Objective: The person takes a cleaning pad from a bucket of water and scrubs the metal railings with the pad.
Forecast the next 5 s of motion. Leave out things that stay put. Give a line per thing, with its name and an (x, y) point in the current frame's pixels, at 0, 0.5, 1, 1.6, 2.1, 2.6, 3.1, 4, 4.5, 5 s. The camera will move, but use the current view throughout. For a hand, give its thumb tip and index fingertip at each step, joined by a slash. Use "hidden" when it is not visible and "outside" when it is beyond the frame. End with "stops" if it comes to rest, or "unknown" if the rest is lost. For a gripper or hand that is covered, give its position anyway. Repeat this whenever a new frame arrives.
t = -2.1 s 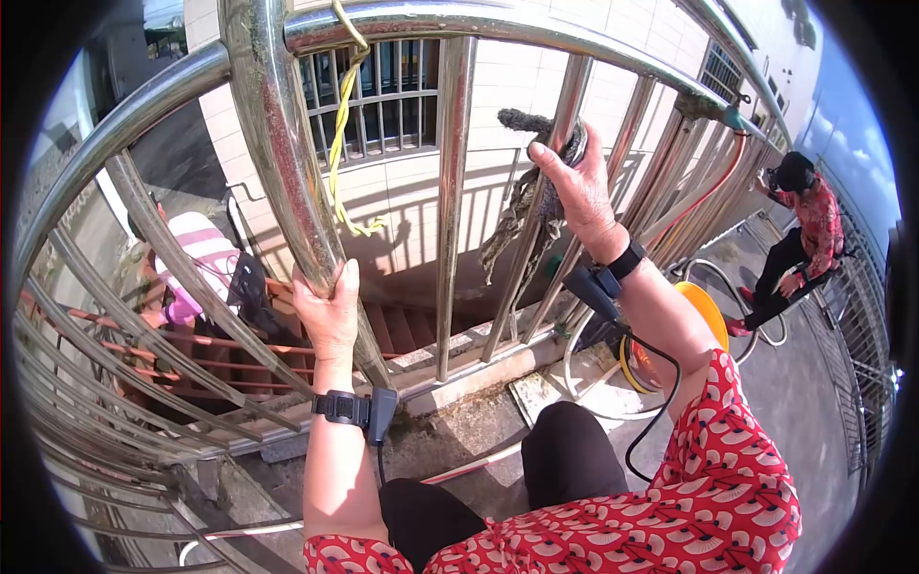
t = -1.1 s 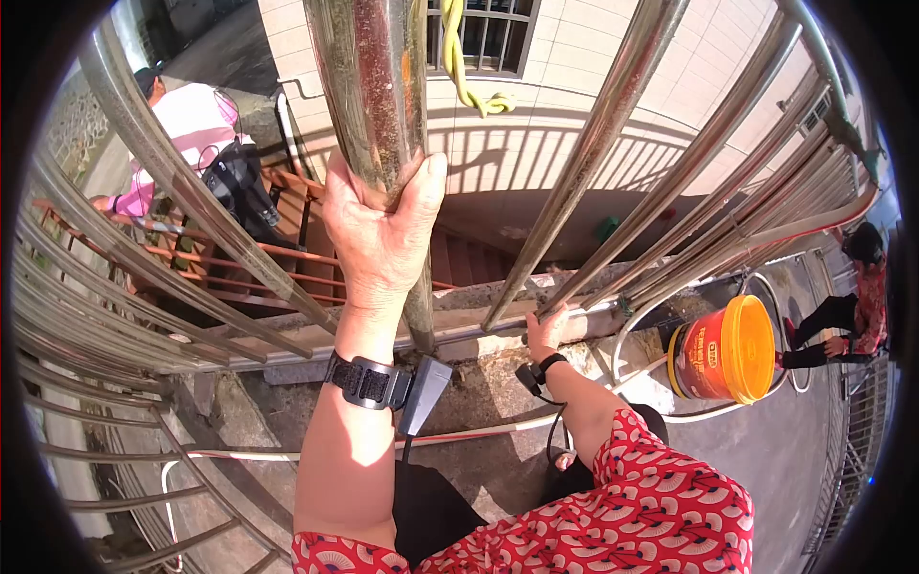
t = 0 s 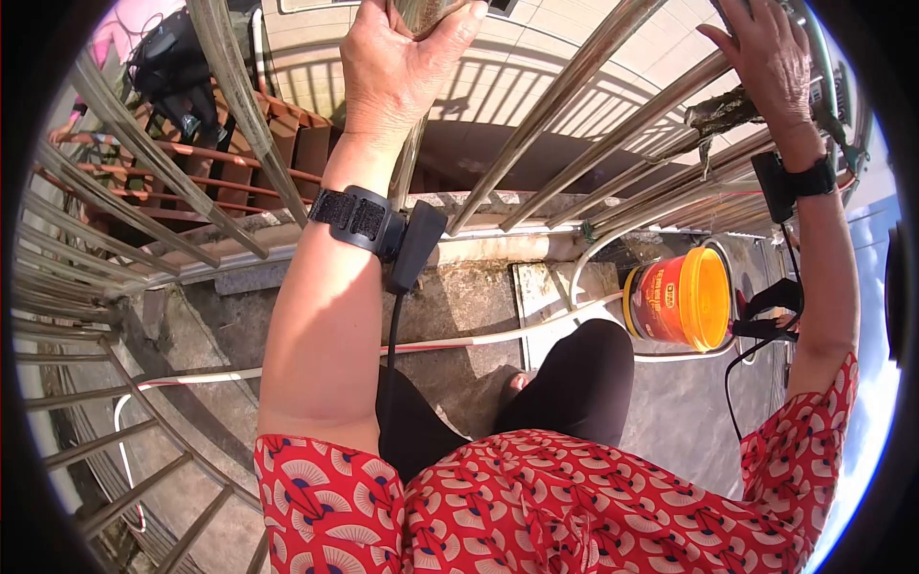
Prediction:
gray rag and steel wool cleaning pad: (725, 109) (686, 120) (516, 220) (580, 169) (602, 166) (579, 190) (515, 220) (810, 50) (705, 47) (770, 13)
left hand: (465, 14)/outside (459, 10)/outside (476, 21)/outside (463, 21)/outside (217, 102)/(125, 106) (117, 45)/(120, 60) (109, 55)/(116, 73) (128, 49)/(129, 67) stops
right hand: (723, 41)/(725, 3) (623, 112)/(628, 111) (494, 231)/(493, 216) (549, 194)/(546, 183) (564, 173)/(561, 165) (550, 200)/(543, 177) (500, 240)/(495, 216) (760, 39)/(750, 10) (693, 83)/(687, 59) (749, 35)/(744, 14)

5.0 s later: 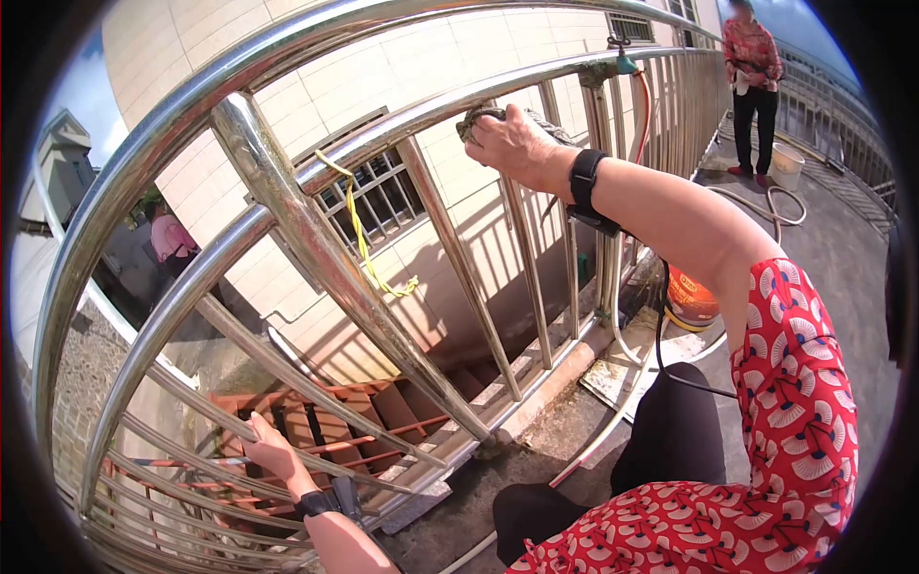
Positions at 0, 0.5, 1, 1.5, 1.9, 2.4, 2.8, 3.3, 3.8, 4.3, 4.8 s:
gray rag and steel wool cleaning pad: (485, 121) (495, 186) (453, 155) (442, 167) (436, 179) (493, 301) (522, 385) (476, 275) (433, 193) (455, 226) (425, 153)
right hand: (497, 155)/(482, 149) (503, 198)/(487, 176) (452, 119)/(446, 123) (436, 180)/(426, 157) (423, 177)/(410, 150) (486, 322)/(481, 291) (513, 397)/(511, 372) (478, 290)/(459, 255) (432, 182)/(423, 180) (439, 241)/(444, 198) (418, 189)/(403, 148)

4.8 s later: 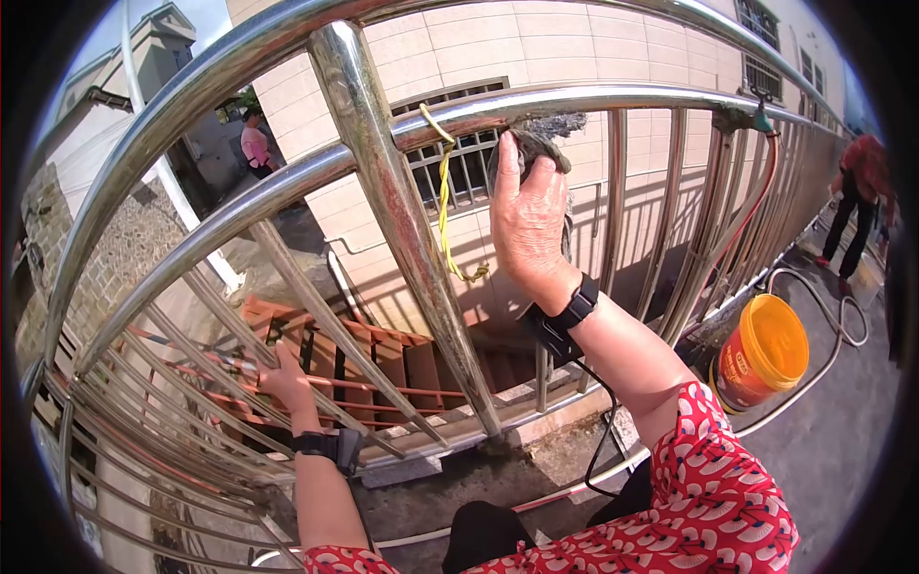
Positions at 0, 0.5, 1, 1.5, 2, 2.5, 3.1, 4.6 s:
gray rag and steel wool cleaning pad: (537, 146) (492, 175) (548, 230) (557, 384) (551, 382) (554, 347) (542, 381) (522, 189)
right hand: (518, 181)/(514, 133) (497, 197)/(497, 176) (523, 279)/(533, 276) (537, 402)/(534, 393) (550, 410)/(536, 395) (542, 372)/(529, 368) (545, 395)/(537, 389) (536, 207)/(542, 161)

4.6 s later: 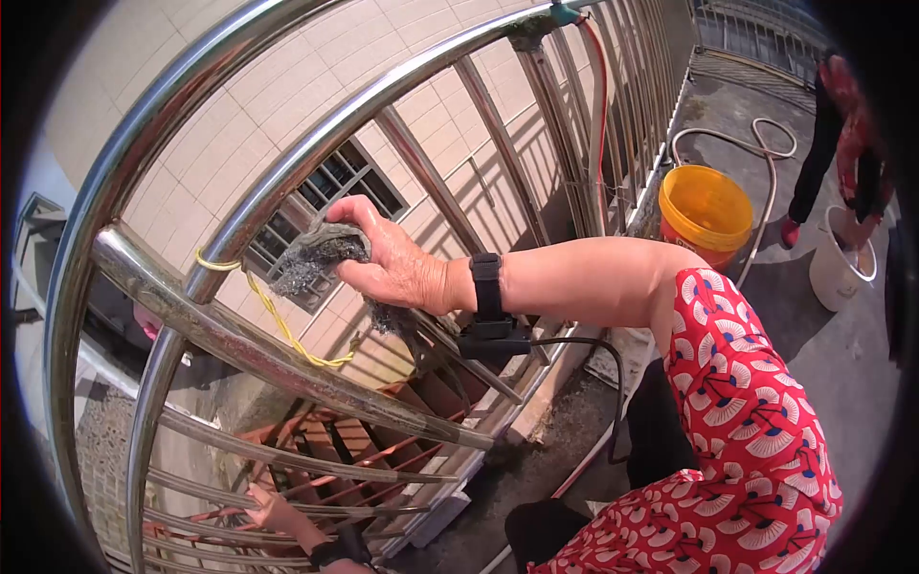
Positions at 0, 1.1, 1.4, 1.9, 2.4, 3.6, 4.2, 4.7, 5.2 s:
gray rag and steel wool cleaning pad: (323, 258) (324, 198) (348, 148) (280, 262) (360, 159) (435, 71) (243, 249) (248, 307) (247, 300)
right hand: (345, 267)/(327, 219) (321, 208)/(324, 167) (338, 154)/(337, 105) (150, 270)/(187, 246) (275, 146)/(273, 137) (322, 90)/(325, 82) (247, 298)/(246, 244) (237, 232)/(242, 231) (246, 320)/(255, 283)

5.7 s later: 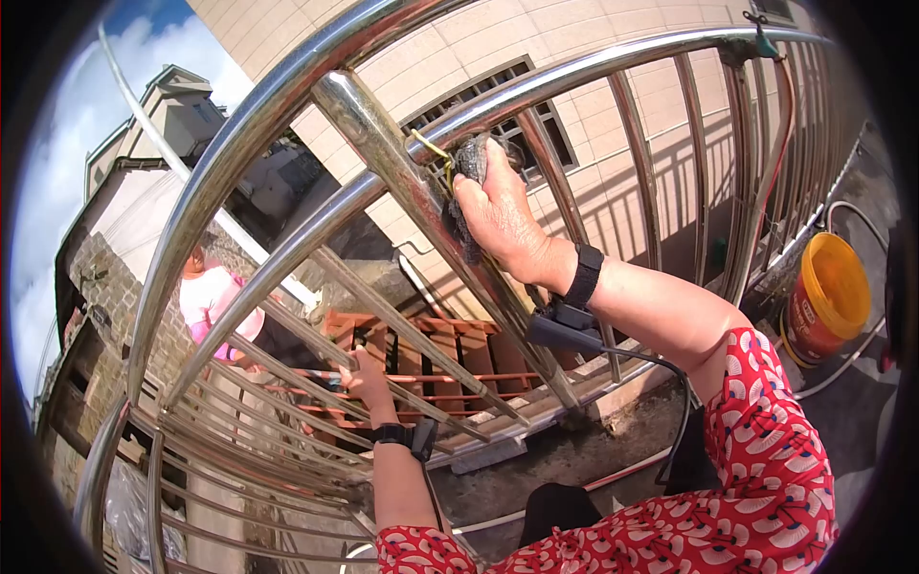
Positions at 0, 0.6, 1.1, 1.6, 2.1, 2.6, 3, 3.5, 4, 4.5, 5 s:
gray rag and steel wool cleaning pad: (471, 162) (477, 145) (437, 107) (410, 127) (405, 131) (449, 97) (464, 134) (534, 56) (437, 156) (493, 95) (390, 103)
right hand: (464, 178)/(466, 148) (484, 180)/(459, 138) (460, 136)/(426, 127) (402, 155)/(415, 123) (443, 149)/(419, 123) (474, 125)/(450, 98) (439, 144)/(423, 130) (532, 52)/(504, 38) (399, 171)/(397, 113) (512, 107)/(474, 80) (402, 143)/(393, 96)

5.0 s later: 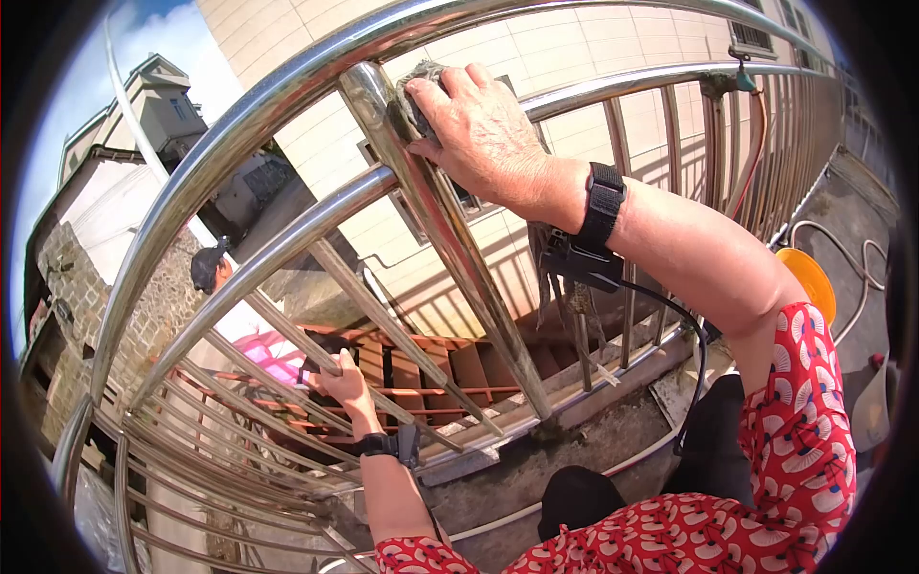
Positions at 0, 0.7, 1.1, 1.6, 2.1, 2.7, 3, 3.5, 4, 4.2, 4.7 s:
gray rag and steel wool cleaning pad: (421, 98) (445, 165) (473, 240) (454, 193) (536, 372) (522, 330) (503, 302) (548, 407) (539, 387) (541, 382) (553, 395)
left hand: (342, 348)/(341, 355) (340, 347)/(343, 358) (339, 348)/(344, 361) (344, 345)/(349, 355) (344, 344)/(346, 353) (341, 345)/(343, 354) (339, 345)/(344, 360) (334, 350)/(331, 356) (324, 352)/(322, 363) (319, 356)/(310, 364) (340, 348)/(340, 353)
right hand: (426, 138)/(424, 92) (442, 213)/(450, 173) (462, 198)/(451, 209) (430, 196)/(432, 154) (526, 336)/(520, 357) (516, 298)/(497, 303) (505, 263)/(481, 261) (530, 381)/(527, 390) (534, 390)/(531, 395) (545, 381)/(541, 380) (548, 405)/(552, 393)

